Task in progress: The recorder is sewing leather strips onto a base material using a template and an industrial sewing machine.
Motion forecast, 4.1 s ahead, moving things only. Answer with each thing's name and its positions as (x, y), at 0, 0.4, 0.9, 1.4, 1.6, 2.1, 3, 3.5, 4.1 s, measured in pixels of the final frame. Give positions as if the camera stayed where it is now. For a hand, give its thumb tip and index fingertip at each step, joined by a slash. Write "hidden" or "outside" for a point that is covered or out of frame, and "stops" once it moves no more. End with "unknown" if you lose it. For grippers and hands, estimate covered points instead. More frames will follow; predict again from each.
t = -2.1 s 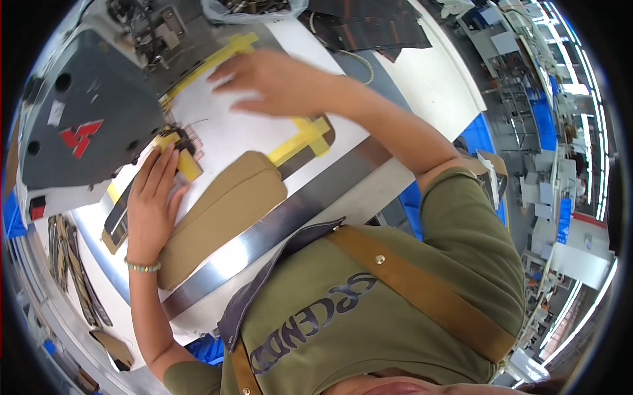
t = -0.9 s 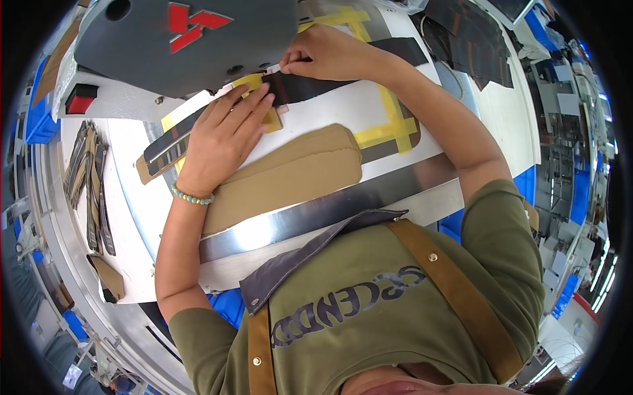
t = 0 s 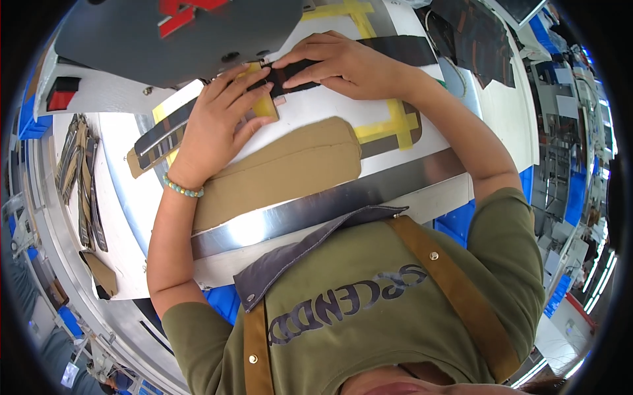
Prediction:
black plaid leather strip: (358, 59) (359, 60) (360, 60) (356, 60) (357, 59) (358, 52) (354, 33) (357, 54) (359, 60)
striped strip with tan backing: (190, 118) (192, 118) (193, 118) (190, 120) (188, 118) (185, 110) (180, 102) (186, 114) (193, 116)
left hand: (263, 121)/(267, 87) (269, 127)/(272, 94) (281, 138)/(287, 92) (272, 131)/(268, 90) (256, 121)/(254, 87) (228, 110)/(248, 83) (210, 82)/(202, 76) (229, 85)/(231, 80) (252, 82)/(246, 90)
right hand: (322, 81)/(291, 89) (312, 89)/(284, 95) (304, 96)/(292, 82) (306, 94)/(289, 90) (302, 96)/(287, 92) (299, 89)/(282, 86) (296, 57)/(283, 48) (294, 100)/(272, 70) (309, 91)/(279, 95)

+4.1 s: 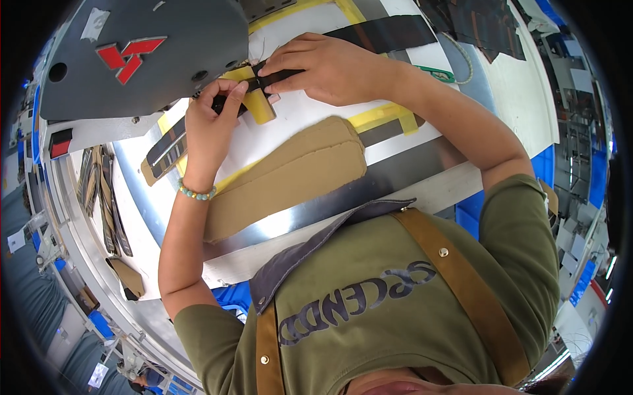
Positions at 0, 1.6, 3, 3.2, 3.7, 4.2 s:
black plaid leather strip: (348, 45) (349, 45) (345, 45) (345, 43) (346, 40) (338, 20)
striped strip with tan backing: (192, 124) (196, 119) (190, 124) (192, 121) (188, 120) (181, 114)
left hand: (243, 84)/(240, 92) (261, 119)/(252, 89) (249, 124)/(242, 85) (251, 123)/(244, 83) (238, 113)/(240, 82) (222, 96)/(228, 76)
right hand: (302, 85)/(272, 93) (302, 89)/(276, 88) (304, 89)/(272, 84) (298, 88)/(272, 81) (304, 85)/(270, 79) (290, 62)/(264, 59)

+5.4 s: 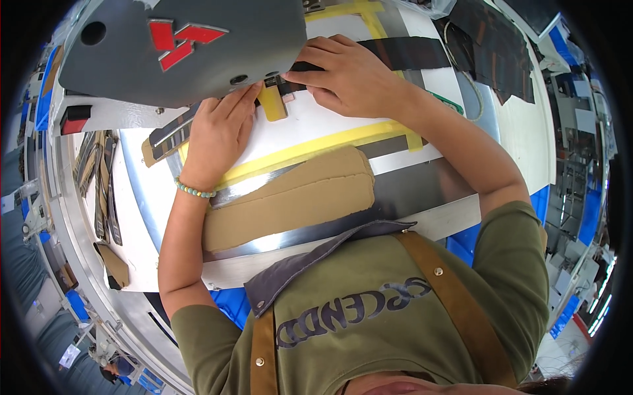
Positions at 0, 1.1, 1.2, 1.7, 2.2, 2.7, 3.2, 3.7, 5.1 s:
black plaid leather strip: (368, 56) (366, 53) (367, 53) (365, 56) (363, 59) (365, 61) (365, 56) (363, 56) (387, 59)
left hand: (246, 110)/(260, 83) (252, 109)/(259, 80) (254, 109)/(259, 80) (256, 111)/(261, 82) (256, 116)/(260, 84) (256, 118)/(260, 87) (256, 115)/(260, 81) (245, 113)/(240, 95) (252, 124)/(247, 103)

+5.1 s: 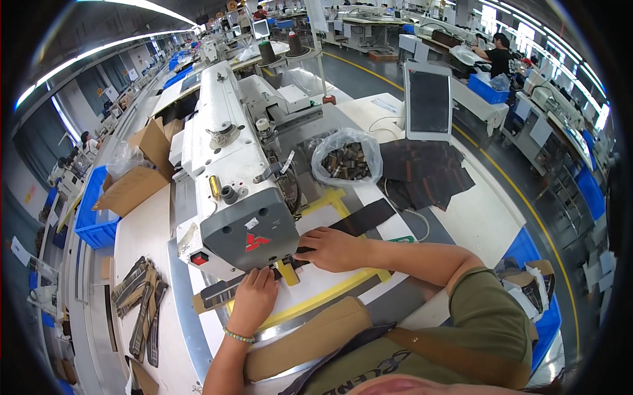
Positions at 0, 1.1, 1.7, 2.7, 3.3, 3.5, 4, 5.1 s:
black plaid leather strip: (351, 226) (346, 224) (348, 238) (362, 312) (363, 318) (353, 323) (313, 322) (215, 328)
striped strip with tan backing: (240, 285) (235, 282) (239, 294) (253, 313) (258, 319) (251, 319) (240, 307) (249, 319)
green thread snips: (399, 240) (399, 240) (399, 240) (389, 249) (315, 280) (319, 284) (378, 222) (378, 222)
left hand: (275, 287)/(271, 273) (260, 285)/(261, 269) (266, 290)/(264, 276) (296, 308)/(299, 292) (303, 320)/(309, 301) (294, 322)/(298, 304) (265, 320)/(279, 300) (217, 308)/(219, 284)
right hand: (314, 261)/(297, 256) (310, 265)/(296, 255) (309, 268)/(302, 259) (399, 247)/(386, 239) (304, 293)/(300, 291) (313, 297)/(309, 288) (320, 263)/(309, 252) (270, 323)/(273, 316)

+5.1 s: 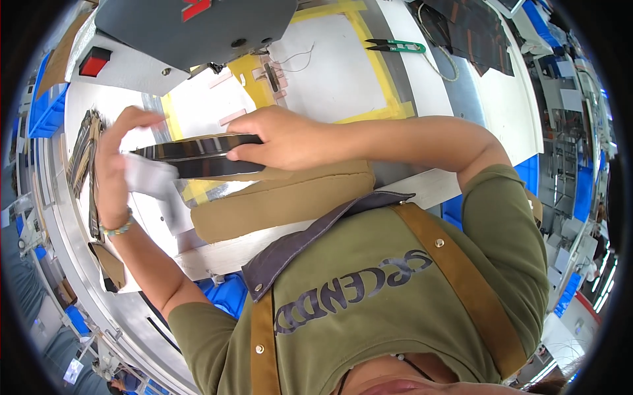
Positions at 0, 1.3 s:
black plaid leather strip: (153, 183) (188, 151)
striped strip with tan backing: (203, 156) (204, 110)
left hand: (149, 153)/(158, 112) (223, 90)/(214, 92)
right hand: (231, 160)/(236, 148) (306, 78)/(285, 54)

